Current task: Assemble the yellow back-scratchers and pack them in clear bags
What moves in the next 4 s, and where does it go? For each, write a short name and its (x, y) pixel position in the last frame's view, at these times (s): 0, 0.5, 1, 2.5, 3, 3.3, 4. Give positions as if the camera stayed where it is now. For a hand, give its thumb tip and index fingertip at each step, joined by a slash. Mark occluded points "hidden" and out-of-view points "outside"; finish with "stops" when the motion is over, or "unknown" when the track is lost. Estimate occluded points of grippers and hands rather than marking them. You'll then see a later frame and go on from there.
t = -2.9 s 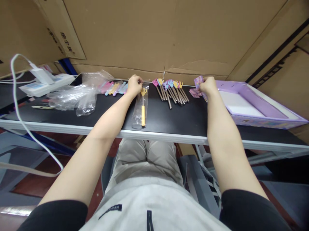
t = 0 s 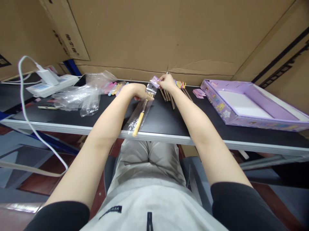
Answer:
left hand: (150, 101)/(144, 97) (146, 110)/(143, 105) (151, 103)/(146, 102) (150, 84)/(150, 85) (149, 84)/(150, 85) (149, 84)/(150, 85) (148, 80)/(147, 80)
right hand: (154, 83)/(157, 82) (159, 84)/(158, 82) (162, 83)/(161, 84) (156, 81)/(157, 81) (155, 80)/(156, 79) (155, 81)/(156, 80) (149, 82)/(154, 78)

